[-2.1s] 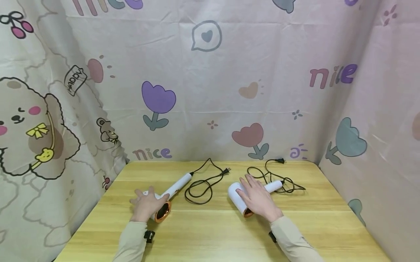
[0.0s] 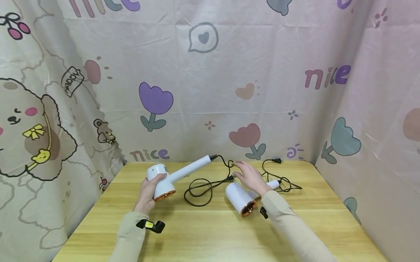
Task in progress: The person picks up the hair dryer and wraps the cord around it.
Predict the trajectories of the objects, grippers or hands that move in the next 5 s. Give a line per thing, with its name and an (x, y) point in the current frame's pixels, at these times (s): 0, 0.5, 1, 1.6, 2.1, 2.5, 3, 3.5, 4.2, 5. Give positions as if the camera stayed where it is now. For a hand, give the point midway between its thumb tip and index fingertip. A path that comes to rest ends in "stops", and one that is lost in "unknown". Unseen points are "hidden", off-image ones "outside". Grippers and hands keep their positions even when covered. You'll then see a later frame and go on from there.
white hair dryer with black cord: (171, 179) (172, 177) (178, 180) (182, 181) (181, 182) (181, 181) (179, 181) (183, 182) (180, 180) (181, 174)
left hand: (156, 175) (156, 174) (161, 176) (166, 176) (165, 176) (165, 174) (164, 173) (168, 174) (165, 173) (165, 170)
right hand: (229, 169) (221, 169) (214, 165) (214, 160) (212, 166) (212, 174) (210, 178) (212, 178) (210, 171) (212, 159)

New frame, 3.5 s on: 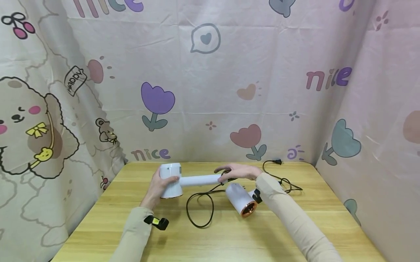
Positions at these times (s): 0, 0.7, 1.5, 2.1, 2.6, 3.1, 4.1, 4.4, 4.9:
right hand: (212, 178) (210, 171) (212, 160) (215, 154) (216, 152) (214, 159) (217, 159) (217, 155) (217, 161)

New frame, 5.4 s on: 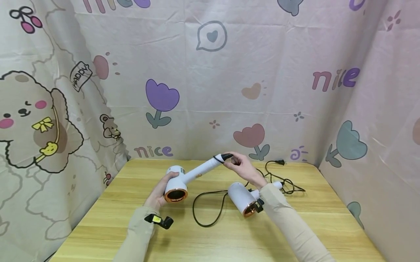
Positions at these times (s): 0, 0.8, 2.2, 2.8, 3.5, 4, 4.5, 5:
right hand: (219, 161) (222, 156) (222, 158) (221, 152) (220, 162) (220, 167) (219, 173) (216, 176)

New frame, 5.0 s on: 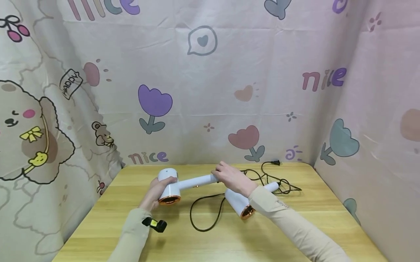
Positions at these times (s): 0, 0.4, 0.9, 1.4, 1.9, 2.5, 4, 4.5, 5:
white hair dryer with black cord: (181, 185) (180, 181) (181, 179) (180, 181) (180, 185) (178, 179) (184, 178) (180, 173) (179, 171)
left hand: (168, 179) (165, 177) (167, 177) (166, 178) (165, 179) (161, 174) (170, 170) (162, 168) (162, 167)
right hand: (212, 179) (212, 175) (214, 167) (213, 172) (214, 174) (210, 167) (217, 160) (214, 162) (216, 158)

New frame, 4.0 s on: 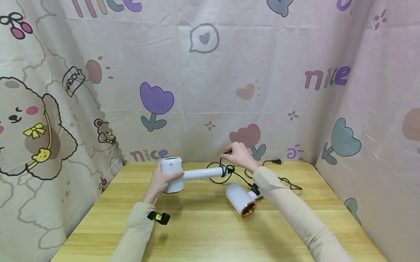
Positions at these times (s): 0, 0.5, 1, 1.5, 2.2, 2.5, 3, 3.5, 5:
white hair dryer with black cord: (185, 175) (181, 171) (180, 168) (178, 170) (187, 178) (185, 180) (186, 176) (185, 174) (179, 171)
left hand: (171, 168) (163, 165) (163, 165) (162, 168) (174, 176) (169, 173) (170, 170) (168, 169) (165, 168)
right hand: (217, 158) (215, 160) (217, 156) (222, 169) (225, 157) (223, 150) (223, 151) (221, 155) (227, 168)

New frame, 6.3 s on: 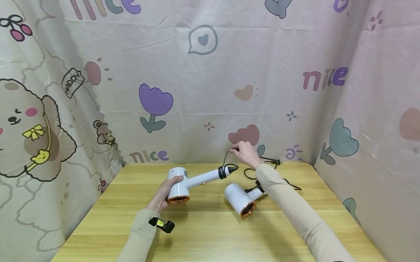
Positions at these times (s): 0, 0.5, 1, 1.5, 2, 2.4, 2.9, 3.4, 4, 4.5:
white hair dryer with black cord: (189, 183) (187, 186) (185, 181) (182, 177) (180, 173) (179, 171) (179, 171) (182, 169) (184, 174) (188, 180)
left hand: (176, 179) (174, 179) (172, 174) (166, 172) (162, 169) (162, 167) (163, 169) (167, 167) (170, 170) (176, 178)
right hand: (226, 151) (220, 153) (218, 153) (216, 156) (212, 165) (213, 166) (215, 166) (223, 165) (227, 160) (225, 154)

